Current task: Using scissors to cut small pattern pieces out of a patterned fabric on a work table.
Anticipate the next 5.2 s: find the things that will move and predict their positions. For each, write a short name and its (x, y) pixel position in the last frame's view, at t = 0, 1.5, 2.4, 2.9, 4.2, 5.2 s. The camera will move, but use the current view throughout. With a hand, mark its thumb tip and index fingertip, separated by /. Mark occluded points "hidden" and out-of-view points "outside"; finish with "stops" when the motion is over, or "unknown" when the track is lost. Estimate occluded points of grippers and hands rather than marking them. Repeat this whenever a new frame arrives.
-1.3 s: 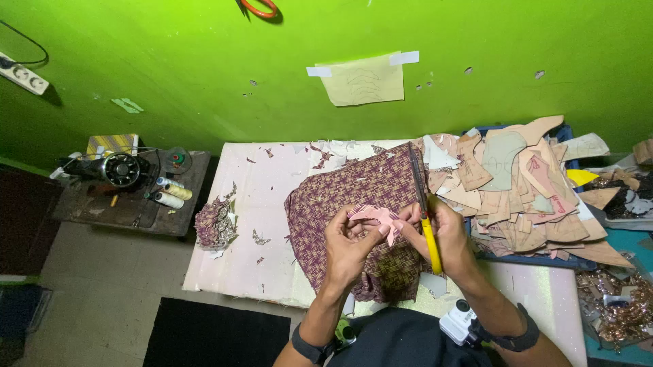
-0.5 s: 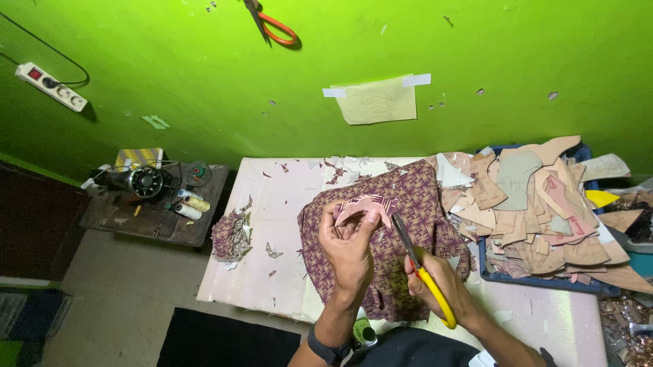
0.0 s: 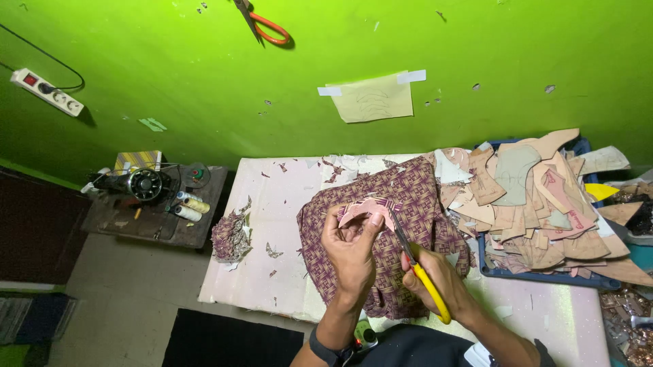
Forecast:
pink curved pattern template: (367, 207) (367, 208) (369, 209) (371, 212) (376, 219) (376, 221)
small purple patterned fabric piece: (375, 201) (374, 202) (375, 203) (378, 206) (364, 213) (363, 215)
left hand: (377, 218)/(361, 208) (374, 218)/(358, 210) (377, 219)/(362, 212) (383, 222)/(365, 213) (383, 230)/(370, 217) (383, 233)/(371, 223)
right hand: (403, 277)/(408, 267) (413, 283)/(410, 272) (398, 276)/(409, 278) (408, 285)/(409, 271) (419, 287)/(414, 274) (416, 290)/(424, 273)

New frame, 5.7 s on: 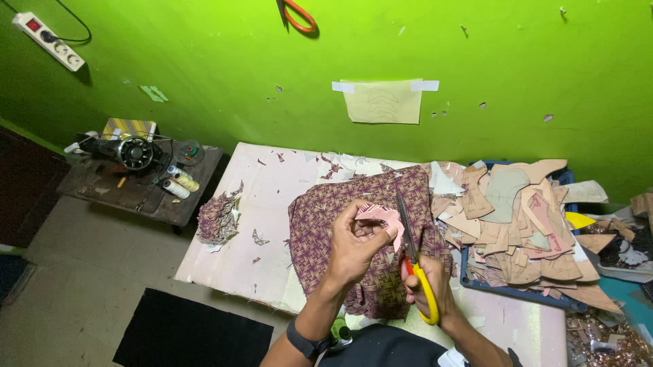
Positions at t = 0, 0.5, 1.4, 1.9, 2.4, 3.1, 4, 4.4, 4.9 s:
scissors with yellow and red handles: (412, 257) (418, 260) (422, 261) (432, 239) (420, 237) (424, 243) (419, 254) (411, 278) (404, 278)
pink curved pattern template: (386, 217) (383, 262) (366, 239) (380, 241) (388, 256) (397, 256) (365, 246) (359, 241) (365, 245)
small purple patterned fabric piece: (372, 210) (373, 250) (365, 245) (377, 246) (380, 261) (396, 248) (361, 233) (356, 228) (363, 232)
left hand: (393, 229)/(380, 215) (381, 278)/(380, 262) (366, 245)/(362, 234) (376, 246)/(372, 233) (379, 259)/(380, 242) (392, 267)/(388, 245) (364, 252)/(359, 242) (359, 246)/(355, 238) (366, 249)/(359, 240)
right hand: (397, 271)/(406, 279) (395, 268)/(405, 261) (428, 283)/(432, 262) (413, 254)/(420, 245) (399, 252)/(406, 244) (405, 258)/(414, 246) (408, 267)/(415, 270) (401, 292)/(414, 282) (398, 290)/(409, 288)

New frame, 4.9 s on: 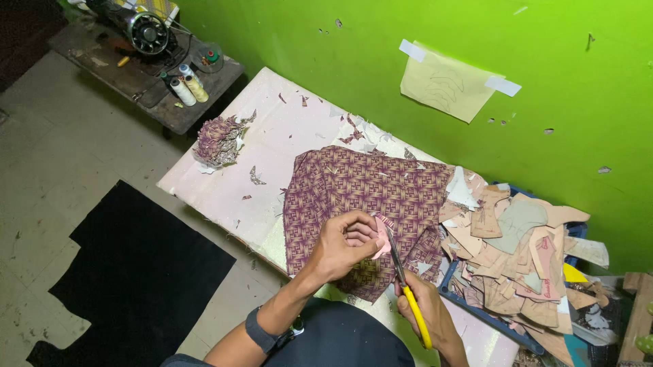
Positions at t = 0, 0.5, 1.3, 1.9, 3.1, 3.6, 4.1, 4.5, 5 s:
pink curved pattern template: (382, 238) (383, 238) (386, 238) (387, 242) (391, 248) (391, 249) (390, 251) (388, 248) (360, 251)
small purple patterned fabric piece: (385, 223) (388, 226) (389, 226) (360, 247) (362, 251) (362, 252) (362, 253) (361, 249) (349, 250)
left hand: (382, 243)/(376, 230) (383, 244)/(376, 230) (385, 244)/(381, 226) (382, 248)/(383, 232) (382, 254)/(387, 234) (383, 255)/(388, 235) (379, 259)/(389, 239) (377, 256)/(386, 237) (351, 256)/(359, 239)
right hand: (397, 295)/(402, 293) (394, 294)/(401, 295) (394, 290)/(395, 296) (398, 293)/(401, 298) (403, 295)/(402, 298) (404, 298)/(396, 300) (402, 298)/(398, 299) (399, 294)/(403, 297) (404, 291)/(414, 280)

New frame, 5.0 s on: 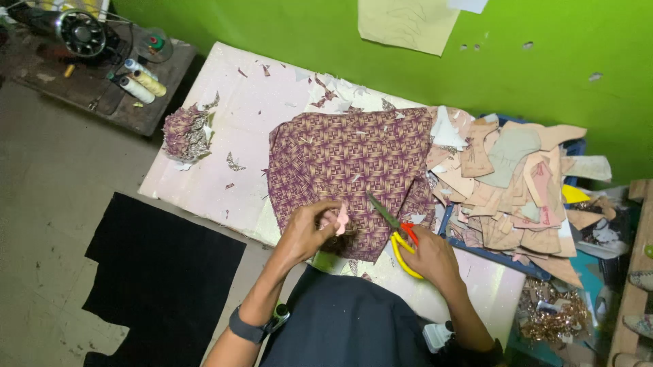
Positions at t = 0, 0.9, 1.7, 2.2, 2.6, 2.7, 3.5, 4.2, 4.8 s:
scissors with yellow and red handles: (398, 227) (384, 244) stops
pink curved pattern template: (342, 218) (277, 231) (167, 212) (165, 180) (155, 157) (151, 143) (176, 121) (173, 137) (173, 195)
small purple patterned fabric piece: (331, 220) (267, 228) (121, 230) (133, 189) (136, 155) (136, 143) (168, 116) hidden hidden
left hand: (334, 225)/(339, 207) (280, 232)/(276, 228) (124, 233)/(124, 230) (136, 190)/(132, 179) (138, 159)/(138, 149) (133, 146)/(137, 140) (165, 122)/(165, 116) (149, 132)/(158, 136) (167, 194)/(173, 191)
right hand: (398, 245)/(407, 231) (307, 237)/(310, 221) (163, 216)/(165, 212) (148, 187)/(151, 187) (137, 159)/(148, 149) (138, 147)/(149, 142) (164, 118)/(174, 120) (164, 136)/(171, 140) (176, 190)/(179, 189)

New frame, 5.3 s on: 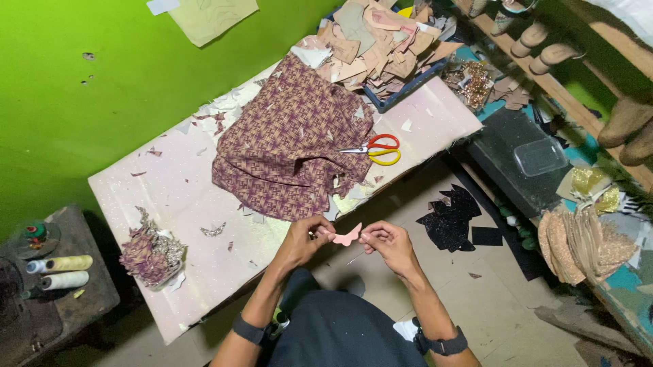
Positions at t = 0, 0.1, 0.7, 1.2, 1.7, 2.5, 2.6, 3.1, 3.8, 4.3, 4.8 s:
scissors with yellow and red handles: (369, 150) (369, 150) (369, 150) (380, 138) (392, 133) (351, 121) (353, 121) (358, 123) (361, 118) (354, 121) (348, 117)
pink curved pattern template: (347, 236) (353, 228) (343, 161) (322, 145) (302, 156) (342, 156) (343, 156) (350, 157) (369, 153) (370, 154) (366, 149)
large purple patterned fabric: (293, 141) (293, 141) (293, 141) (293, 141) (293, 141) (304, 132) (303, 134) (301, 133) (303, 119) (298, 122) (304, 132)
left hand: (333, 236)/(331, 232) (337, 226)/(336, 223) (331, 161)/(323, 156) (311, 149)/(303, 147) (294, 163)/(286, 167) (295, 204)/(282, 208) (300, 207)/(285, 215) (318, 196)/(299, 213) (283, 169)/(282, 170) (228, 175)/(209, 177) (325, 185)/(324, 197)
right hand: (365, 236)/(363, 232) (380, 233)/(378, 230) (403, 170)/(401, 170) (398, 143)/(395, 135) (393, 144)/(402, 143) (343, 141)/(347, 133) (346, 144)/(350, 135) (350, 144)/(356, 137) (356, 136)/(358, 132) (353, 138)/(356, 133) (347, 135)/(350, 129)

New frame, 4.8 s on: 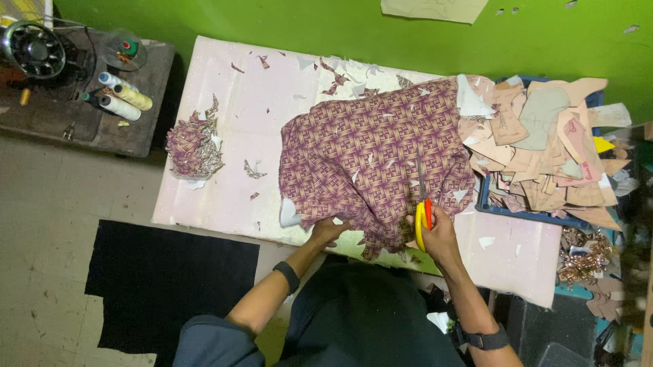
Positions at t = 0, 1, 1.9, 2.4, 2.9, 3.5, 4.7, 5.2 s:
scissors with yellow and red handles: (423, 201) (425, 204) (428, 186) (395, 175) (379, 171) (408, 165) (412, 173) (422, 170)
pink curved pattern template: (412, 245) hidden (393, 224) (381, 226) (373, 221) (372, 202) (376, 202) (384, 201)
large purple patterned fabric: (377, 161) (377, 161) (383, 155) (389, 150) (389, 149) (389, 150) (391, 146) (389, 144)
left hand: (354, 226)/(346, 232) (354, 216)/(352, 208) (364, 217)/(369, 216) (362, 194)/(372, 199) (365, 218)/(379, 194) (365, 214)/(369, 185) (377, 209)/(375, 188) (374, 209)/(374, 183)
right hand: (408, 218)/(416, 214) (416, 225)/(420, 213) (414, 215)/(420, 198) (391, 205)/(396, 185) (377, 203)/(383, 177) (397, 192)/(406, 181) (387, 205)/(398, 186) (395, 199)/(405, 185)

